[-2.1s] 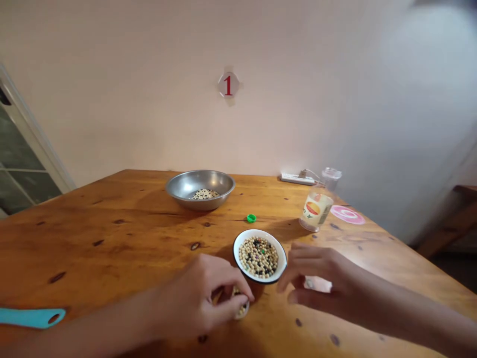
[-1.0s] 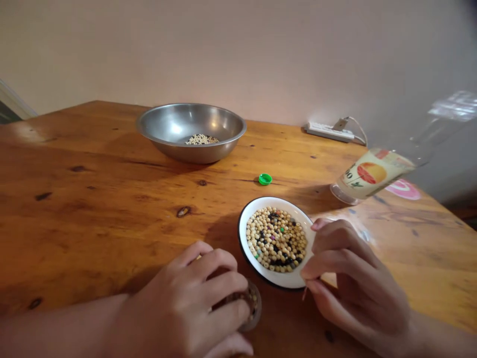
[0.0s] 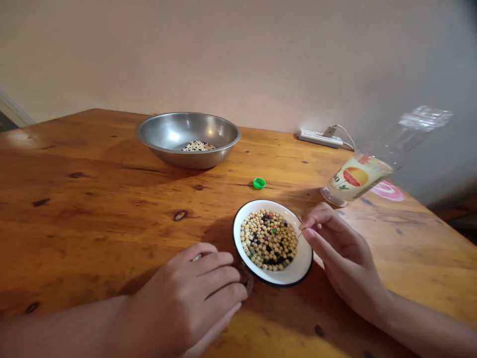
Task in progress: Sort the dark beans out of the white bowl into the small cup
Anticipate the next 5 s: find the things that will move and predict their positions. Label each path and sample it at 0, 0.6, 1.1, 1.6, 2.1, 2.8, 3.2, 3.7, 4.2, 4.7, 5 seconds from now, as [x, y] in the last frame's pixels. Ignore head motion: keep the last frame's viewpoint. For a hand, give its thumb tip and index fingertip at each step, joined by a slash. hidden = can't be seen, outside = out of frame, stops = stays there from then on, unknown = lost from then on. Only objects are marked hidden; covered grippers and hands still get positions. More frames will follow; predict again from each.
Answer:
thin needle: [300, 234] [295, 231] [292, 233] [267, 261] [257, 269] [254, 271] [253, 267] [253, 263] [254, 273] [251, 267] hidden
left hand: [241, 301]/[251, 296] [229, 271]/[237, 281] [232, 273]/[236, 281] [235, 269]/[238, 270] [241, 271]/[222, 265] [243, 271]/[239, 267] [234, 268]/[238, 266] [232, 268]/[232, 262] [236, 271]/[238, 267] [227, 267]/[229, 260] [224, 263]/[225, 262]
right hand: [304, 229]/[305, 235] [301, 228]/[300, 235] [297, 229]/[298, 236] [280, 257]/[280, 266] [271, 262]/[270, 275] [264, 262]/[264, 274] [266, 274]/[248, 272] [268, 271]/[264, 266] [262, 278]/[265, 275] [269, 269]/[267, 274] [271, 264]/[261, 262]

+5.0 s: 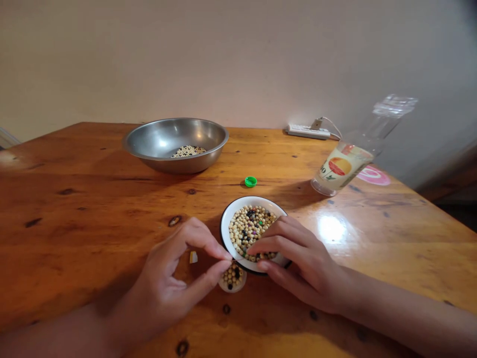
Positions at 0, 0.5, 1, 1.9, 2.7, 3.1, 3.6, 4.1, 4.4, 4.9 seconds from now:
left hand: [217, 263]/[215, 262] [216, 262]/[197, 285] [222, 274]/[205, 281] [226, 285]/[243, 282] [227, 280]/[235, 272] [228, 282]/[235, 281] [228, 286]/[235, 287] [223, 285]/[227, 292] [220, 292]/[225, 296] [217, 293]/[222, 300]
right hand: [261, 259]/[252, 258] [265, 255]/[255, 255] [254, 264]/[257, 266] [276, 262]/[276, 271] [276, 260]/[277, 270] [276, 261]/[277, 270] [275, 261]/[276, 270] [276, 264]/[279, 275] stops

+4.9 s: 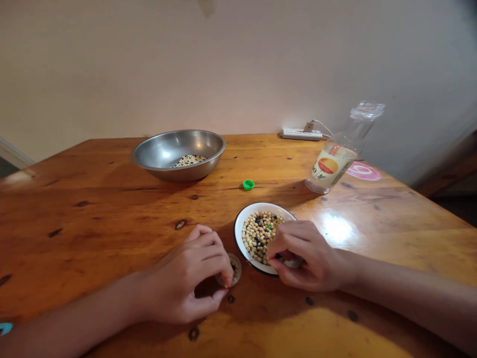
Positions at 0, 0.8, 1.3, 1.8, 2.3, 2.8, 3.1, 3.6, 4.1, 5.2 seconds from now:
pale yellow bean: hidden hidden hidden [222, 228] [245, 236] [245, 231] [245, 230] [247, 232] [250, 244] [253, 246]
left hand: [222, 284]/[226, 289] [220, 270]/[228, 284] [221, 255]/[226, 258] [224, 231]/[220, 229] [247, 239]/[243, 236] [250, 236]/[244, 232] [249, 235]/[241, 231] [250, 237]/[243, 234] [251, 242]/[247, 241] [251, 246]/[250, 250]
right hand: [272, 257]/[273, 265] [271, 257]/[274, 263] [273, 257]/[276, 264] [273, 242]/[278, 249] [274, 251]/[278, 256] [274, 253]/[276, 258] [272, 252]/[274, 257] [273, 250]/[274, 256] [268, 251]/[269, 256] [264, 255]/[262, 254]

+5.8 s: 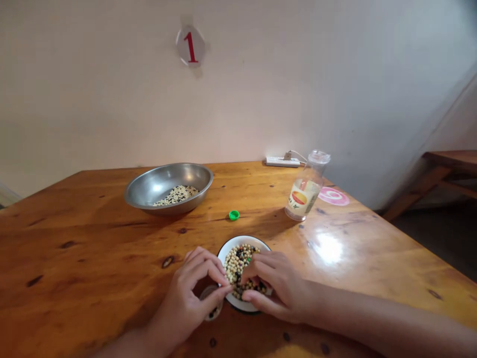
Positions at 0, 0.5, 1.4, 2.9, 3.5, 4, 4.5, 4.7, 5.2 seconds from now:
left hand: [230, 282]/[222, 289] [230, 283]/[224, 292] [231, 281]/[226, 285] [226, 287]/[226, 281] [215, 316]/[214, 313] [213, 311]/[211, 311] [223, 296]/[221, 292] [231, 284]/[225, 279] [233, 278]/[213, 273]
right hand: [244, 296]/[245, 286] [246, 298]/[241, 296] [255, 298]/[244, 304] [250, 280]/[247, 279] [256, 261]/[255, 263] [256, 260]/[255, 263] [257, 258]/[255, 260] [258, 254]/[256, 256] [251, 277]/[251, 275]

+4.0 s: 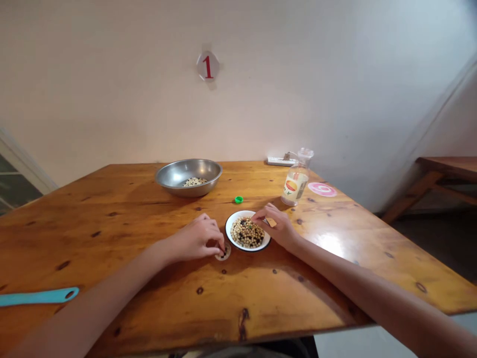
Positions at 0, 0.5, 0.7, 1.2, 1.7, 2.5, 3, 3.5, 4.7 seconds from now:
left hand: [224, 251]/[222, 252] [231, 237]/[230, 237] [237, 230]/[233, 230] [238, 227]/[224, 227] [237, 225]/[229, 227] [236, 227]/[233, 230] [237, 227]/[234, 227] [236, 227]/[232, 217] [233, 222]/[228, 222]
right hand: [254, 218]/[254, 221] [255, 216]/[254, 219] [256, 215]/[255, 217] [251, 228]/[251, 227] [255, 227]/[254, 226] [252, 226]/[252, 227] [248, 228]/[248, 228] [248, 230]/[243, 233] [245, 237]/[248, 240]

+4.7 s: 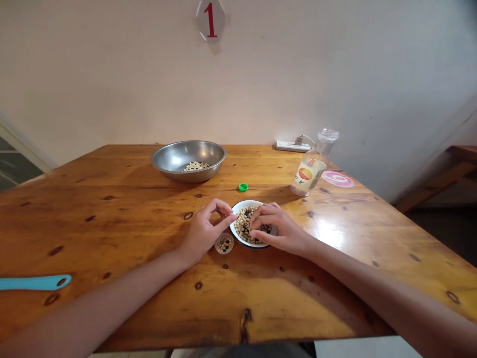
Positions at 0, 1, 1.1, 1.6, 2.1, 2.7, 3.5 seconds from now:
left hand: [236, 215]/[231, 215] [225, 240]/[226, 243] [225, 239]/[226, 244] [223, 235]/[222, 243] [225, 220]/[224, 222] [233, 215]/[232, 218] [235, 218]/[233, 219]
right hand: [249, 233]/[253, 236] [253, 228]/[259, 235] [253, 229]/[259, 235] [253, 229]/[259, 234] [253, 229]/[259, 235] [254, 228]/[259, 235] [256, 228]/[263, 236]

